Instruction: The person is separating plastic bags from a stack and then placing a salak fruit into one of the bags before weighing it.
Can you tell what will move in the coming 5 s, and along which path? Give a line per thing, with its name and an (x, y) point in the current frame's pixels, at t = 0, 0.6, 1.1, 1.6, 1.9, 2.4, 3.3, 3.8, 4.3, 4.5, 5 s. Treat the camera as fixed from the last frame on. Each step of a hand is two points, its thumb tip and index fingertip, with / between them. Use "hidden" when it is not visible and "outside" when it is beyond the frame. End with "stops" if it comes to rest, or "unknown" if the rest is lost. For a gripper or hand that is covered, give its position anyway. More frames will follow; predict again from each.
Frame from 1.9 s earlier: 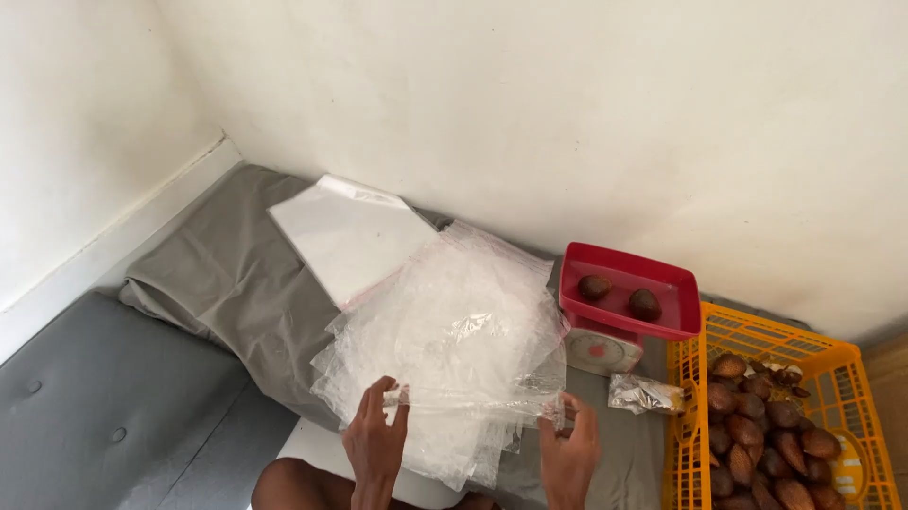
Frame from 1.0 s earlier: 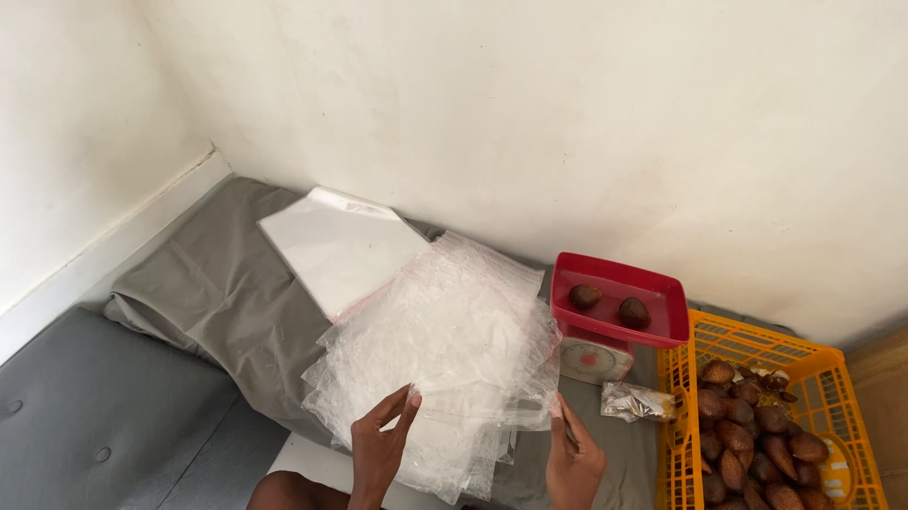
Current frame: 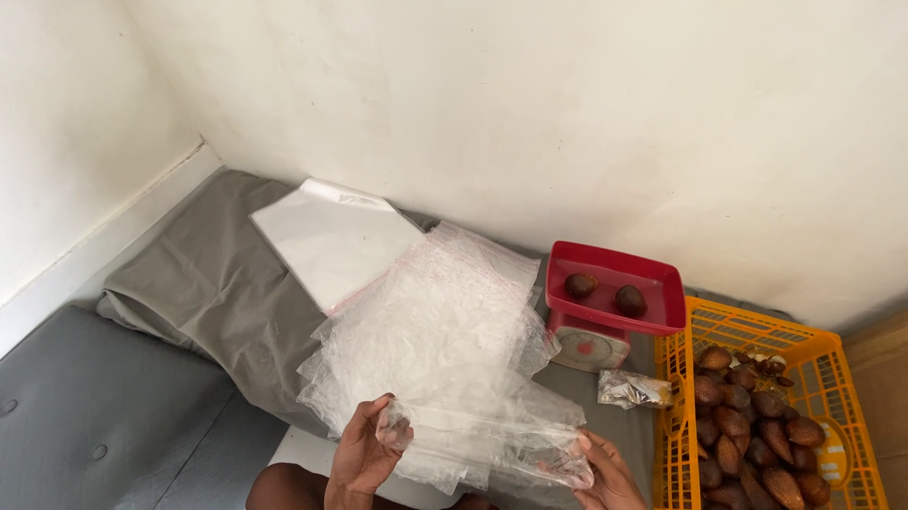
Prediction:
clear plastic bag: (485, 436) (480, 429) (490, 426) (477, 415) (484, 404) (507, 399) (478, 399) (491, 387) (479, 415) (481, 444) (479, 448)
left hand: (378, 402)/(388, 402) (400, 405)/(376, 436) (419, 429)/(425, 384) (407, 419)/(387, 358) (445, 455)/(403, 367) (435, 427)/(440, 387) (389, 396)/(381, 376) (419, 403)/(402, 383) (403, 399)/(425, 403) (397, 401)/(411, 415) (380, 407)/(361, 433)
right hand: (590, 445)/(577, 436) (535, 445)/(544, 429) (546, 439)/(558, 416) (545, 429)/(554, 405) (556, 435)/(567, 420) (587, 436)/(604, 414) (558, 414)/(576, 408) (563, 416)/(579, 396) (558, 422)/(545, 410) (563, 433)/(547, 426) (586, 437)/(570, 446)

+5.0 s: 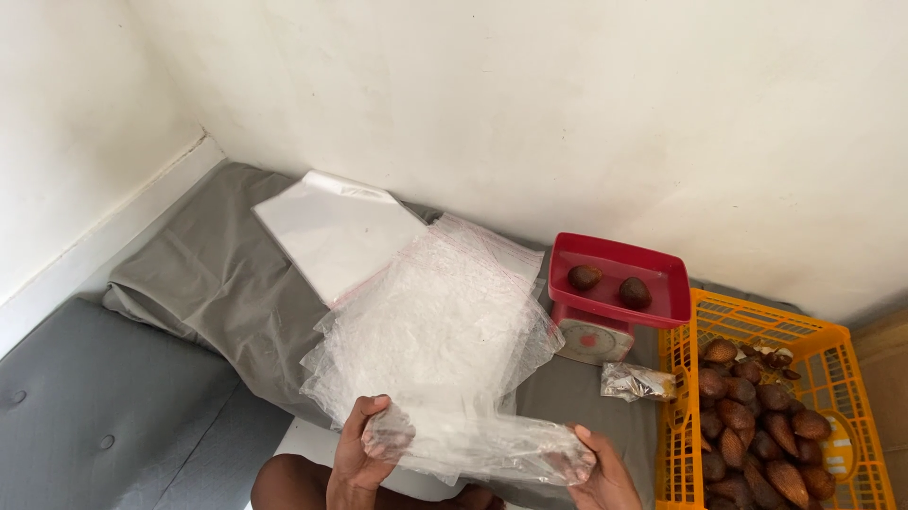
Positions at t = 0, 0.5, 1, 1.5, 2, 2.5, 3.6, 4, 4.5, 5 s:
clear plastic bag: (480, 443) (467, 429) (474, 424) (486, 411) (474, 392) (476, 385) (468, 434) (482, 443) (475, 436) (473, 410)
left hand: (381, 403)/(362, 428) (393, 405)/(381, 417) (407, 422)/(410, 385) (412, 405)/(413, 365) (423, 421)/(405, 359) (391, 391)/(368, 372) (389, 395)/(400, 394) (383, 407)/(393, 405) (374, 395)/(385, 406) (404, 402)/(386, 389)
right hand: (587, 433)/(571, 442) (538, 420)/(547, 403) (556, 437)/(547, 387) (517, 445)/(568, 374) (533, 422)/(548, 392) (556, 419)/(581, 402) (552, 426)/(532, 418) (577, 443)/(562, 436) (580, 412)/(551, 431) (533, 421)/(542, 386)

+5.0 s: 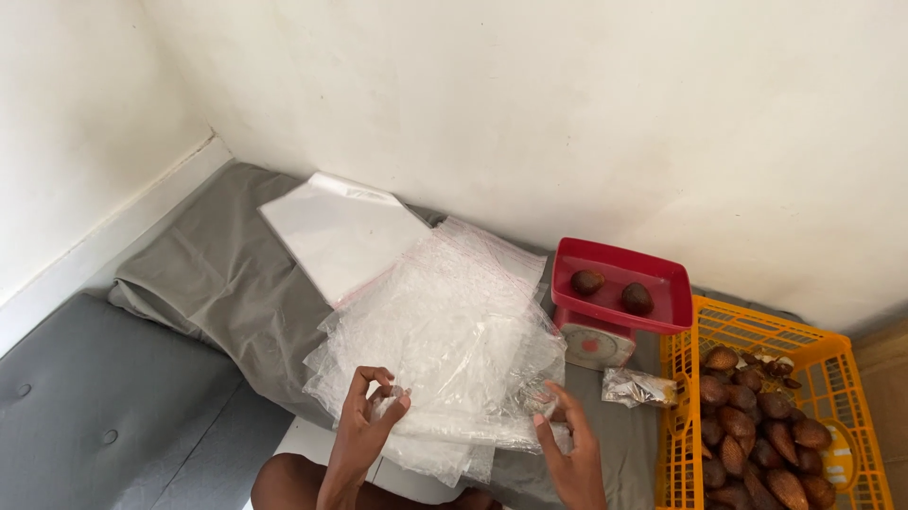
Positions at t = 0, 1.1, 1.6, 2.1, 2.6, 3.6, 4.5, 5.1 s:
clear plastic bag: (475, 411) (481, 412) (501, 396) (492, 382) (497, 378) (481, 433) (468, 434) (487, 424)
left hand: (407, 402)/(389, 389) (418, 407)/(410, 367) (434, 431)/(428, 367) (399, 385)/(380, 365) (417, 389)/(409, 373) (389, 396)/(402, 390) (404, 406)/(389, 404) (415, 421)/(409, 365)
right hand: (535, 422)/(544, 388) (538, 440)/(545, 391) (573, 424)/(598, 399) (573, 422)/(606, 399) (576, 407)/(585, 393) (577, 439)/(563, 430) (532, 435)/(535, 403) (579, 414)/(596, 381)

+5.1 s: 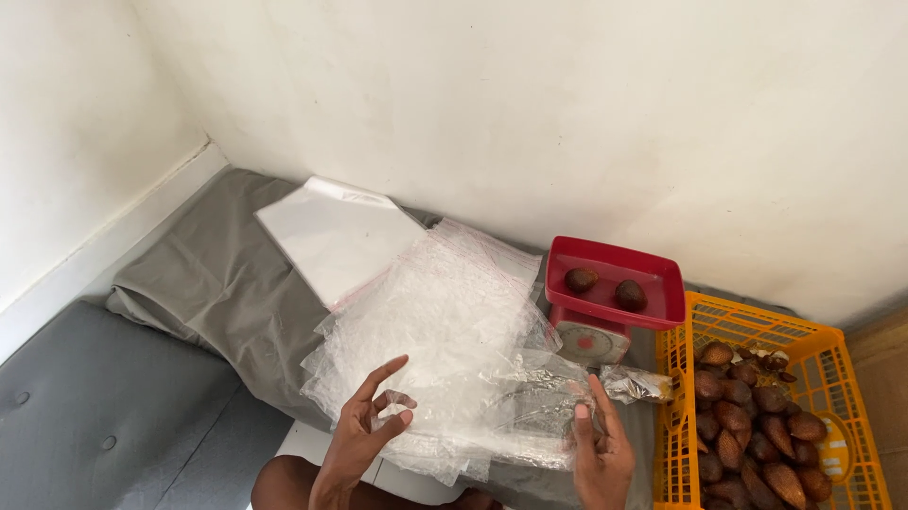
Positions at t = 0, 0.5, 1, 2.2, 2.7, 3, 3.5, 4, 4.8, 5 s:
clear plastic bag: (485, 422) (489, 429) (481, 410) (509, 380) (493, 371) (481, 400) (482, 439) (474, 441) (491, 418) (493, 418)
left hand: (413, 419)/(407, 363) (415, 438)/(408, 360) (428, 444)/(398, 348) (419, 392)/(401, 365) (416, 386)/(406, 362) (407, 396)/(421, 386) (387, 408)/(392, 406) (395, 391)/(382, 438) (414, 394)/(408, 394) (416, 402)/(424, 394)
right hand: (577, 412)/(594, 379) (589, 405)/(574, 416) (528, 460)/(564, 386) (589, 427)/(612, 411) (558, 416)/(571, 389) (561, 427)/(557, 409) (581, 448)/(568, 442) (572, 419)/(575, 460) (544, 429)/(562, 390) (546, 430)/(567, 389)

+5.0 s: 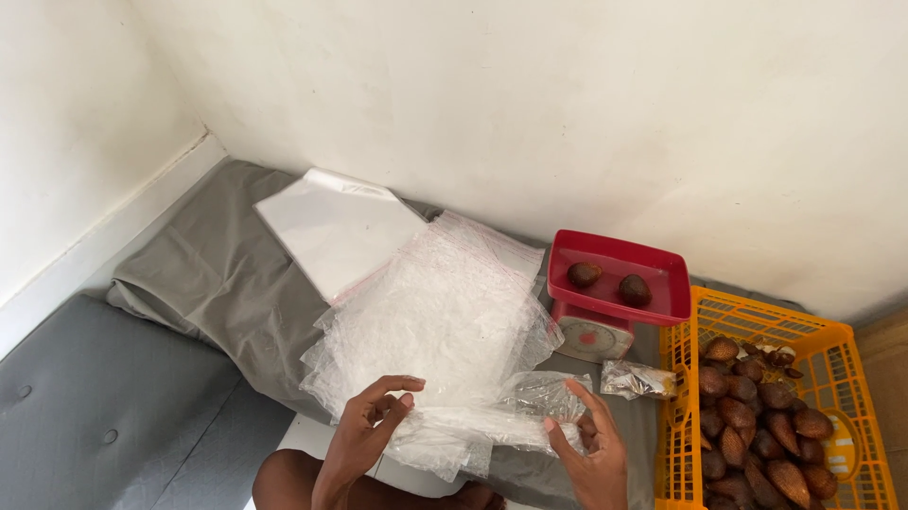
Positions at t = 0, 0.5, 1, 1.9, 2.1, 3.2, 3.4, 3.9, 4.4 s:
clear plastic bag: (491, 417) (494, 414) (490, 409) (492, 419) (484, 413) (488, 384) (483, 382) (485, 389) (482, 391)
left hand: (413, 401)/(422, 392) (410, 394)/(409, 358) (431, 426)/(415, 354) (417, 400)/(419, 396) (403, 402)/(424, 401) (432, 420)/(425, 355) (432, 416)/(421, 350) (444, 406)/(433, 360) (437, 411)/(431, 367)
right hand: (545, 428)/(565, 386) (548, 430)/(581, 379) (543, 446)/(592, 370) (557, 417)/(563, 418) (536, 433)/(554, 387) (566, 351)/(562, 339) (604, 290)/(604, 264) (596, 282)/(575, 254) (580, 279)/(592, 262)

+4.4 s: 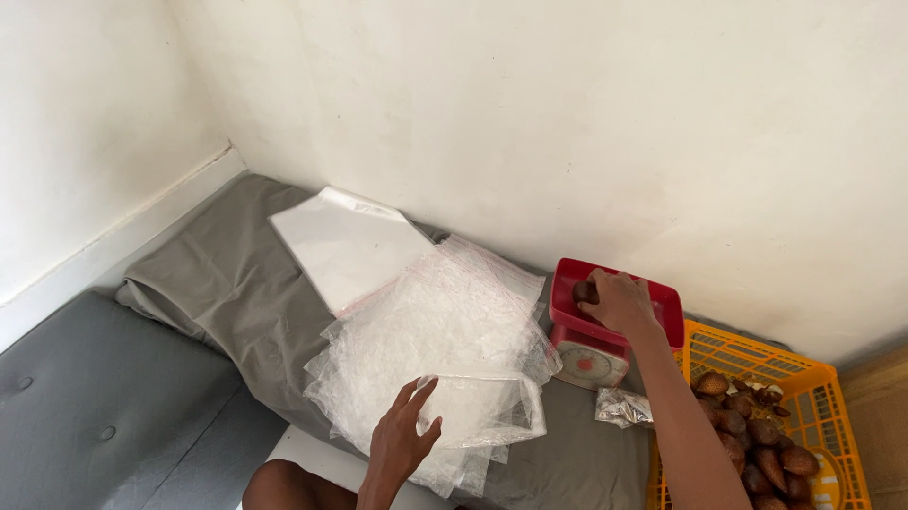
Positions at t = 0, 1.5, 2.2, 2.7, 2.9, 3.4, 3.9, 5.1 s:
brown salak fruit: (586, 292) (441, 402) stops
brown salak fruit: (632, 318) (632, 318) (632, 318) (629, 317) (629, 314) (630, 312) (638, 284) (480, 404)
right hand: (582, 306)/(594, 291) (447, 417)/(445, 398) (567, 330)/(563, 315) (629, 319)/(646, 296) (618, 321)/(638, 301) (621, 321)/(643, 312) (630, 282)/(638, 283) (495, 409)/(481, 404)

